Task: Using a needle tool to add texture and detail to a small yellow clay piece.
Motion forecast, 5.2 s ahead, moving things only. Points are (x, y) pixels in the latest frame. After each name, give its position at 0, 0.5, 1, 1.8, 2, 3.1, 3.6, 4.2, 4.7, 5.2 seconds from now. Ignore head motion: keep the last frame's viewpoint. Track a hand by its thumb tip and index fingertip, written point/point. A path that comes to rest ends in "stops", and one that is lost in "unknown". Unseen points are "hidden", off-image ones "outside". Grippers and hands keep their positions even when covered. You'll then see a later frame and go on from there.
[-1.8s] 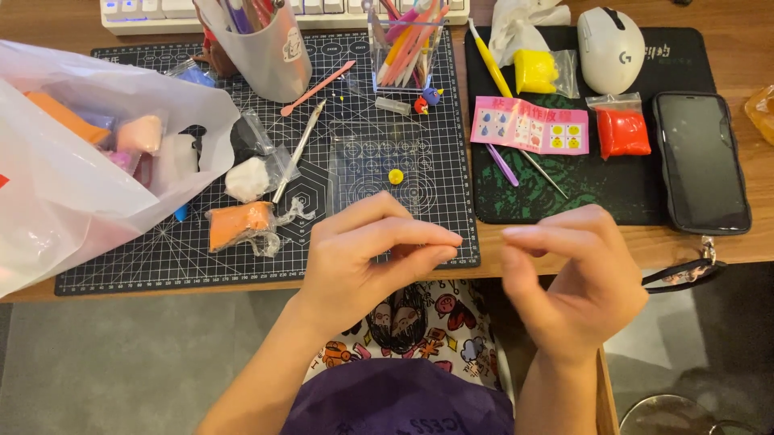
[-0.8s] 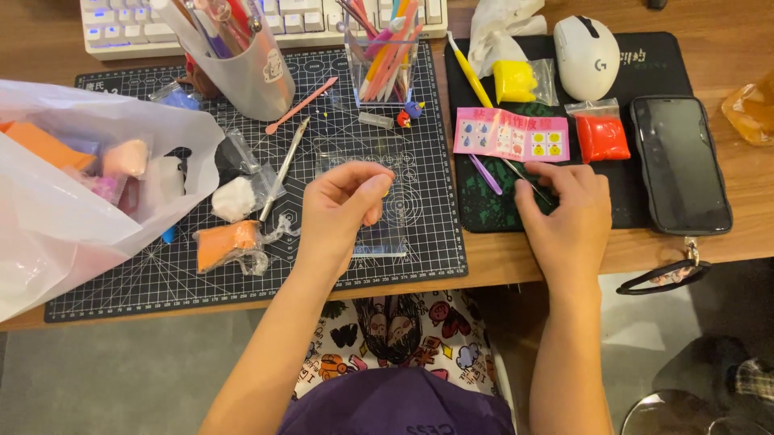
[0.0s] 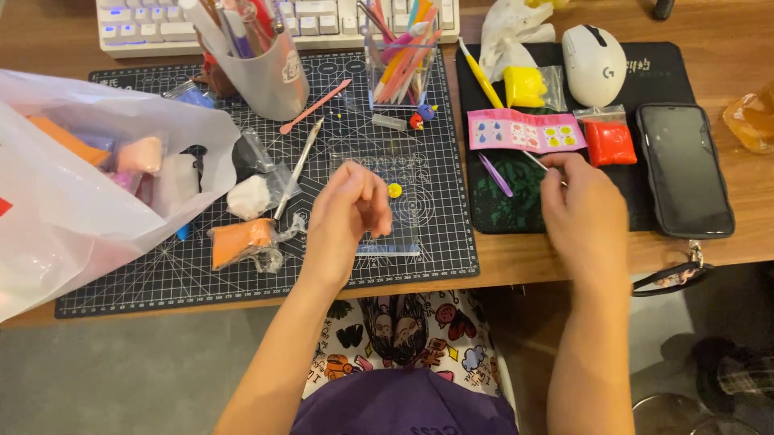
thin metal needle tool: (542, 167) (476, 222) (485, 209) (529, 253) (524, 259) (524, 269) (521, 277) (521, 287) (510, 294) (498, 292)
left hand: (361, 174)/(368, 201) (389, 200)/(406, 203) (385, 220)/(406, 218) (411, 248)/(416, 246) (409, 236)/(429, 240) (397, 240)/(419, 258) (391, 239)/(419, 258) (395, 254)/(410, 262) (384, 250)/(411, 263) (390, 250)/(415, 261)
right hand: (556, 174)/(543, 168) (500, 248)/(472, 236) (504, 272)/(494, 200) (535, 272)/(522, 223) (528, 267)/(513, 230) (528, 284)/(515, 240) (530, 283)/(507, 247) (536, 284)/(507, 274) (506, 299)/(495, 282) (478, 286)/(468, 281)

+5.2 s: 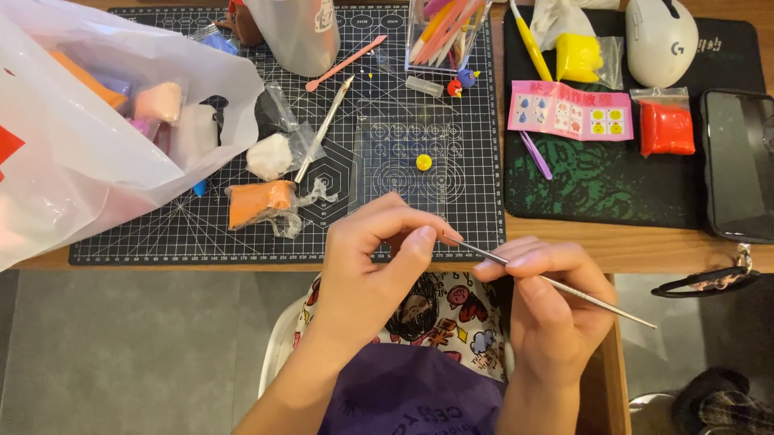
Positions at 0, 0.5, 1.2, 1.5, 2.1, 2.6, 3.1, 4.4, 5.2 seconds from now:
thin metal needle tool: (556, 284) (545, 274) (543, 266) (535, 256) (525, 246) (524, 244) (523, 245) (521, 238) (572, 192)
left hand: (432, 227)/(456, 240) (427, 231)/(451, 245) (425, 234)/(450, 244) (422, 236)/(445, 237) (422, 236)/(444, 237) (422, 237)/(440, 236) (421, 237)/(440, 239) (420, 225)/(442, 229) (422, 191)/(441, 184)
right hand: (524, 274)/(512, 268) (522, 267)/(506, 260) (520, 257)/(508, 249) (514, 248)/(501, 240) (510, 241)/(495, 234) (509, 240)/(493, 233) (512, 243)/(494, 234) (511, 235)/(494, 224) (555, 178)/(541, 167)

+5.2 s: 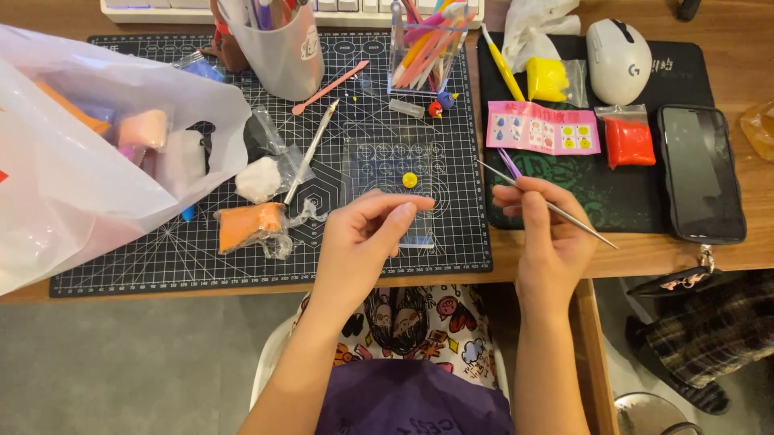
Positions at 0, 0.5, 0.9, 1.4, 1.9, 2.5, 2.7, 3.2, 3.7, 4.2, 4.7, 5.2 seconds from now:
thin metal needle tool: (548, 204) (560, 229) (552, 241) (548, 255) (516, 168) (446, 172) stops
left hand: (410, 209)/(427, 201) (459, 195)/(470, 183) (457, 198)/(464, 188) (454, 195)/(464, 188) (425, 194)/(443, 192) (397, 239)/(407, 231) (399, 247)/(410, 240) (427, 264)/(435, 260) (447, 275)/(448, 281) (461, 269)/(460, 273) (469, 264)/(468, 272) (459, 270)/(456, 275)
right hand: (532, 192)/(519, 182) (550, 222)/(535, 211) (532, 228)/(519, 217) (517, 234)/(509, 225) (533, 177)/(517, 144) (441, 220)/(424, 216) (423, 242)/(416, 231) (442, 256)/(430, 253) (458, 273)/(457, 266) (471, 262)/(473, 260) (476, 253)/(487, 256) (469, 259)/(474, 254)

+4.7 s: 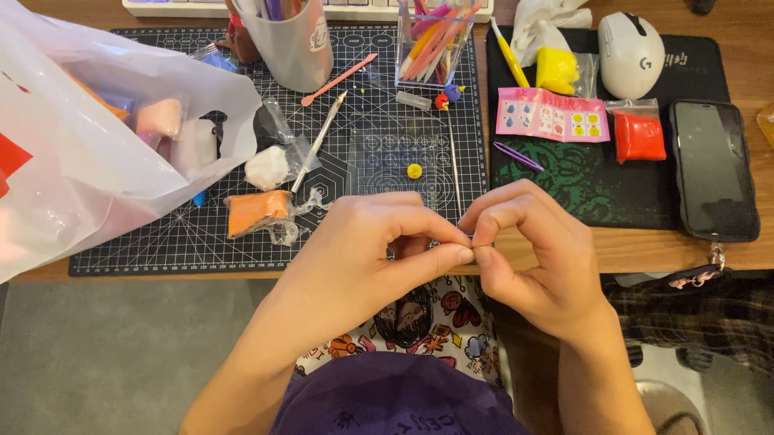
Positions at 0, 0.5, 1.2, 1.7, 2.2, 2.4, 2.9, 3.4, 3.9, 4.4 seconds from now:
thin metal needle tool: (453, 166) (453, 166) (453, 166) (455, 156) (477, 132) stops
left hand: (465, 252)/(464, 261) (456, 259)/(454, 265) (422, 197)/(429, 193) (388, 165)/(392, 161) (384, 160)/(388, 156) (372, 155)/(383, 176) (404, 147)/(410, 144) (391, 143)/(399, 137) stops
right hand: (473, 242)/(484, 246) (467, 249)/(472, 244) (483, 187)/(469, 199) (465, 170)/(457, 170) (457, 162)/(463, 158) (439, 161)/(439, 162) (454, 141)/(444, 139) (482, 147)/(455, 144) (471, 157)/(459, 158) (455, 152)/(447, 150)

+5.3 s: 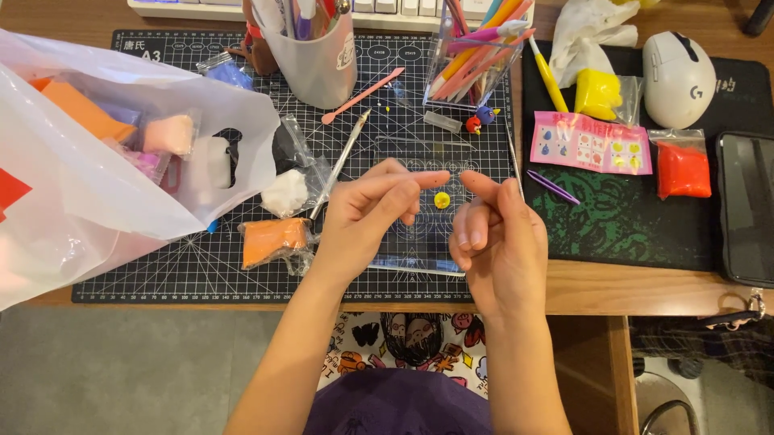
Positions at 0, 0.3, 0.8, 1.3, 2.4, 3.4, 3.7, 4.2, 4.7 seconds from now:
left hand: (414, 185)/(438, 175) (421, 195)/(438, 175) (427, 191)/(434, 177) (418, 185)/(428, 172) (427, 194)/(432, 175) (436, 211)/(443, 185) (518, 316)/(519, 287) (500, 302)/(509, 300) (489, 312)/(461, 294)
right hand: (512, 182)/(465, 175) (505, 186)/(462, 175) (478, 201)/(465, 179) (562, 209)/(563, 203) (506, 220)/(512, 212) (504, 229)/(503, 220) (534, 284)/(535, 280) (516, 295)/(504, 292) (505, 301)/(497, 292)

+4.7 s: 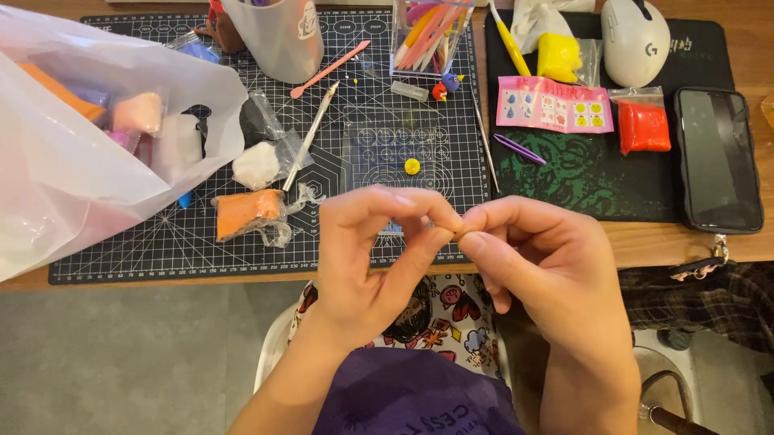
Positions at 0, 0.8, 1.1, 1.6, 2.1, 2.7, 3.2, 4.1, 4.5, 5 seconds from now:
left hand: (440, 233)/(406, 208) (437, 233)/(395, 233) (436, 232)/(391, 224) (430, 216)/(376, 204) (357, 70)/(350, 60) (371, 34)/(381, 39) (418, 61)/(431, 66) (424, 72)/(439, 74) (414, 64)/(419, 70) (393, 132)/(398, 137)
right hand: (465, 237)/(458, 231) (467, 231)/(462, 227) (465, 232)/(459, 229) (443, 220)/(439, 217) (468, 127)/(455, 149) (421, 72)/(427, 69) (461, 68)/(449, 64) (466, 71)/(463, 66) (470, 52)/(470, 50) (467, 123)/(470, 131)

